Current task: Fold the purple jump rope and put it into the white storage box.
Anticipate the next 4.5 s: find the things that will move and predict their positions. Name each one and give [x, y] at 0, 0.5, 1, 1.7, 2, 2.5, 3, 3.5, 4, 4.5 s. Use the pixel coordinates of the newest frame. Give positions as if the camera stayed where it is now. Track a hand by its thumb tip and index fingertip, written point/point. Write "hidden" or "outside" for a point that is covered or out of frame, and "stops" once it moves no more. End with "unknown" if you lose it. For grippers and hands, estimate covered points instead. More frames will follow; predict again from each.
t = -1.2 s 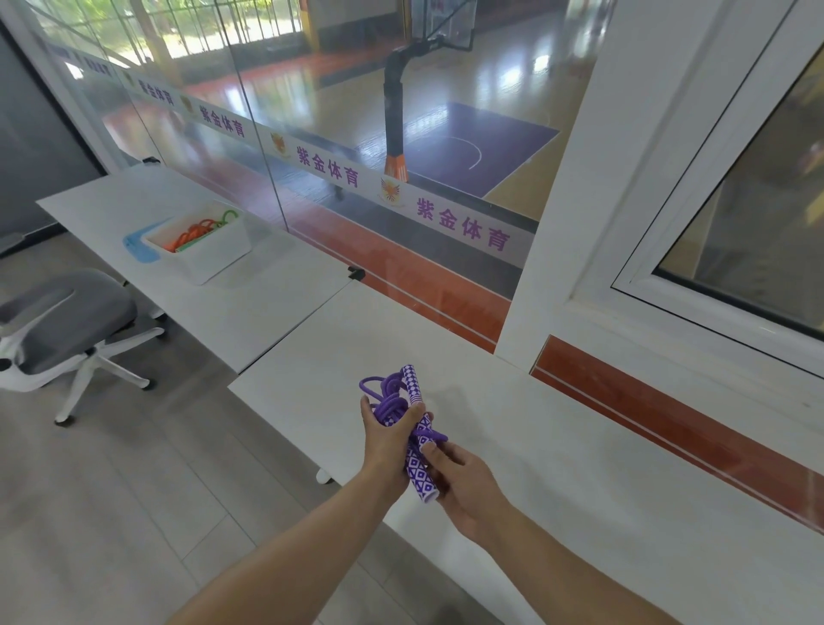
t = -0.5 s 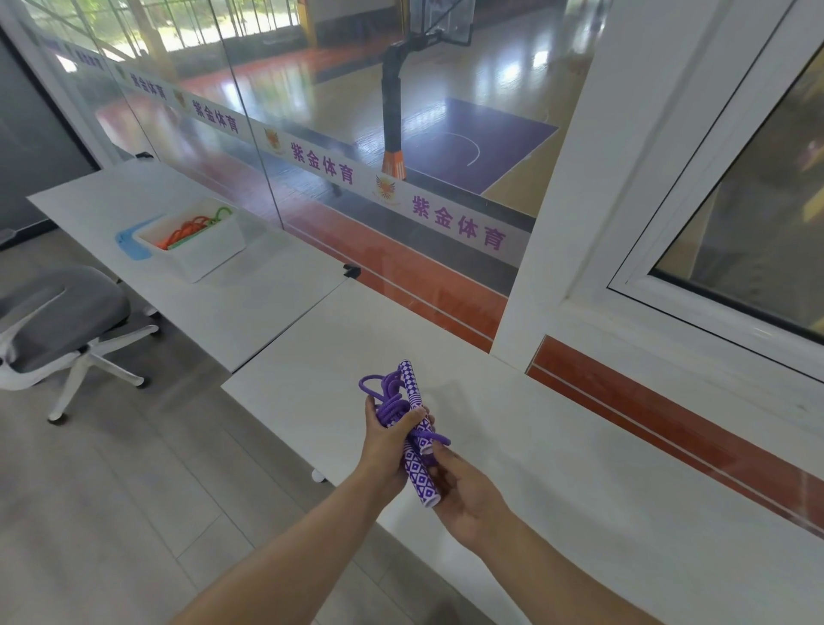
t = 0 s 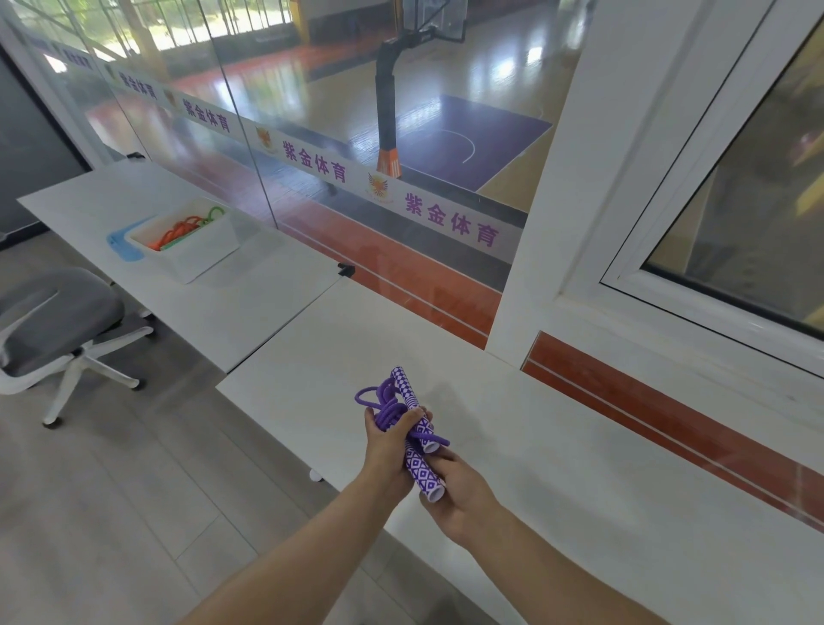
purple jump rope: [406, 428] [407, 425] [413, 428] [421, 449] [428, 445] [379, 450] [197, 417] [135, 331] [133, 263] [165, 230]
left hand: [426, 413]/[398, 394] [432, 417]/[399, 377] [437, 424]/[399, 371] [438, 475]/[406, 400] [455, 444]/[415, 404] [393, 476]/[346, 409] [156, 436]/[146, 390] [104, 327]/[79, 289] [85, 245]/[97, 228] [113, 214]/[128, 203]
right hand: [424, 452]/[414, 444] [436, 443]/[419, 449] [431, 455]/[427, 457] [438, 475]/[432, 480] [447, 479]/[436, 479] [388, 423]/[387, 423] [169, 399]/[165, 421] [87, 314]/[97, 313] [90, 244]/[103, 241] [131, 210]/[136, 206]

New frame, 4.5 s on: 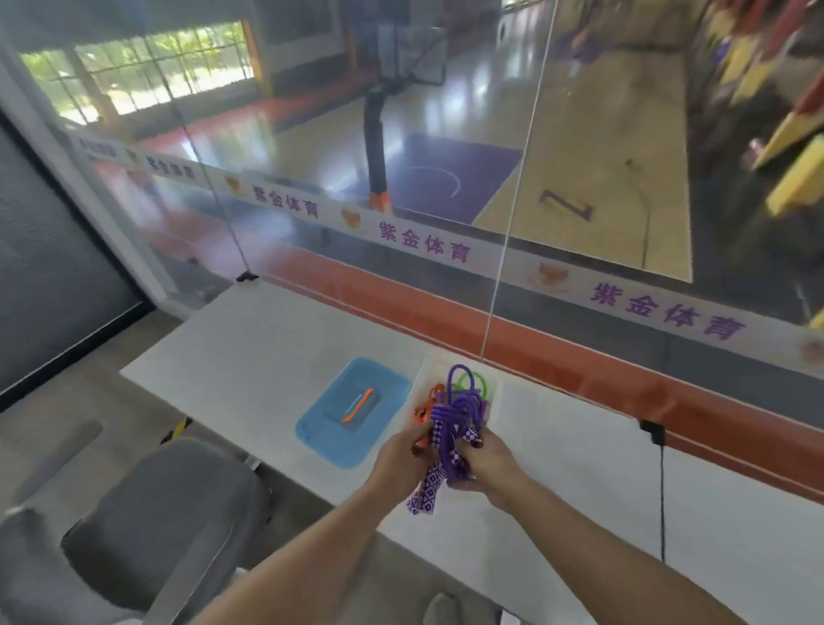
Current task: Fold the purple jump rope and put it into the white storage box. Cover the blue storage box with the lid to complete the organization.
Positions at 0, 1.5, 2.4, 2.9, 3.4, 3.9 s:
blue lid with orange handle: [354, 411] [354, 411] [374, 381] [415, 388] [447, 420] [449, 422]
left hand: [432, 456]/[447, 430] [382, 404]/[372, 375] [369, 366]/[366, 377] [414, 368]/[415, 376] [421, 390]/[421, 379] [420, 395]/[421, 392]
right hand: [456, 443]/[452, 429] [431, 400]/[450, 383] [432, 403]/[450, 390] [465, 370]/[460, 391] [488, 416]/[492, 430] [491, 418]/[490, 429]

